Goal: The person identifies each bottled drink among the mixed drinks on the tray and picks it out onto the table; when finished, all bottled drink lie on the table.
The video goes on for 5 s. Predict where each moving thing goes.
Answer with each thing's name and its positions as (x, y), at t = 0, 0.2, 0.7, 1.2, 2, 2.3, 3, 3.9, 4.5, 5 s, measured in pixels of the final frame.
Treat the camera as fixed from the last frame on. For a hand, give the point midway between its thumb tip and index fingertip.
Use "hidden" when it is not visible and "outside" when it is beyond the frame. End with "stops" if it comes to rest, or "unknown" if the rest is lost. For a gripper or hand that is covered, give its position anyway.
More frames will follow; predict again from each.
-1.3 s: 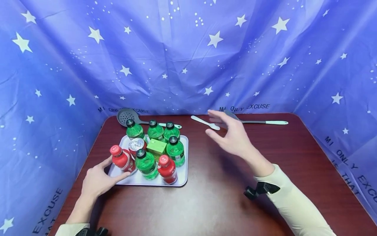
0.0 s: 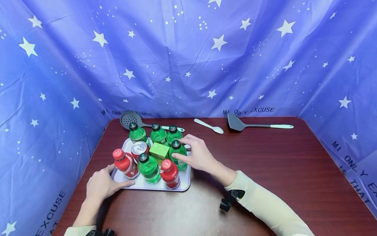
green soda bottle with black cap: (178, 155) (179, 156) (190, 148) (208, 138) (221, 136) stops
right hand: (175, 150) (177, 151) (188, 142) (210, 130) (225, 126) (228, 125) (229, 124) (199, 111) (178, 123) (173, 132)

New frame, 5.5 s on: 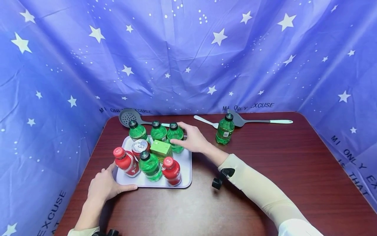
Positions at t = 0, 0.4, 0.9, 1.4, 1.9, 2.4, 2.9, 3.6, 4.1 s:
green soda bottle with black cap: (176, 138) (178, 136) (187, 128) (207, 115) (235, 99) (253, 102) (257, 111) (252, 121) (249, 125)
right hand: (173, 134) (175, 133) (185, 123) (208, 107) (238, 91) (257, 93) (261, 103) (257, 114) (255, 119)

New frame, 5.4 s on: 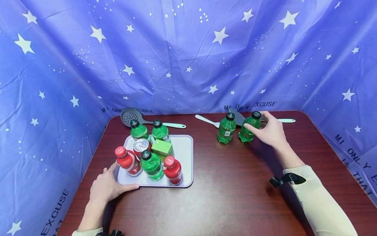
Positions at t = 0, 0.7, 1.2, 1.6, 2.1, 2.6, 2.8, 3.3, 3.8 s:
red bottle with red cap: (173, 170) (173, 170) (173, 170) (173, 170) (173, 170) (172, 169) (172, 169) (181, 163) (205, 147)
right hand: (255, 119) (237, 101) (202, 132) (185, 154) (174, 165) (171, 172) (171, 172) (180, 165) (206, 146)

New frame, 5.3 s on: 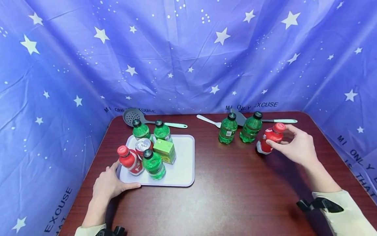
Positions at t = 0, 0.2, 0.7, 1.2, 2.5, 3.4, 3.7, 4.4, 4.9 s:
red bottle with red cap: (270, 139) (274, 136) (275, 132) (274, 128) (272, 125) stops
right hand: (276, 136) (280, 133) (282, 128) (281, 125) (282, 110) (213, 87) (184, 97) (162, 117) (159, 123)

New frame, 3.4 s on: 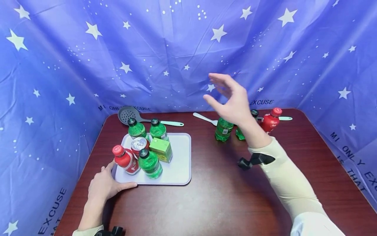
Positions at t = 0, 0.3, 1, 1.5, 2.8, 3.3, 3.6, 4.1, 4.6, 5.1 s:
green soda bottle with black cap: (158, 131) (158, 131) (158, 131) (158, 131) (165, 126) (177, 127) (185, 131) (201, 136) (220, 140) (245, 146)
right hand: (210, 85) (180, 96) (158, 116) (155, 122) (163, 121) (176, 121) (184, 126) (201, 130) (223, 135) (250, 140)

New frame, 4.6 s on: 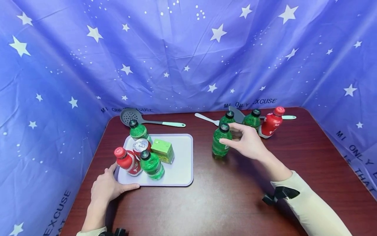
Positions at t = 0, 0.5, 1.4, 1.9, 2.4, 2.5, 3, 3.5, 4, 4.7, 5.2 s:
green soda bottle with black cap: (221, 141) (247, 146) (287, 139) (293, 132) (292, 125) stops
right hand: (225, 135) (252, 140) (296, 133) (303, 126) (303, 119) (302, 117) (302, 116) (302, 116) (303, 112) (300, 81) (262, 77)

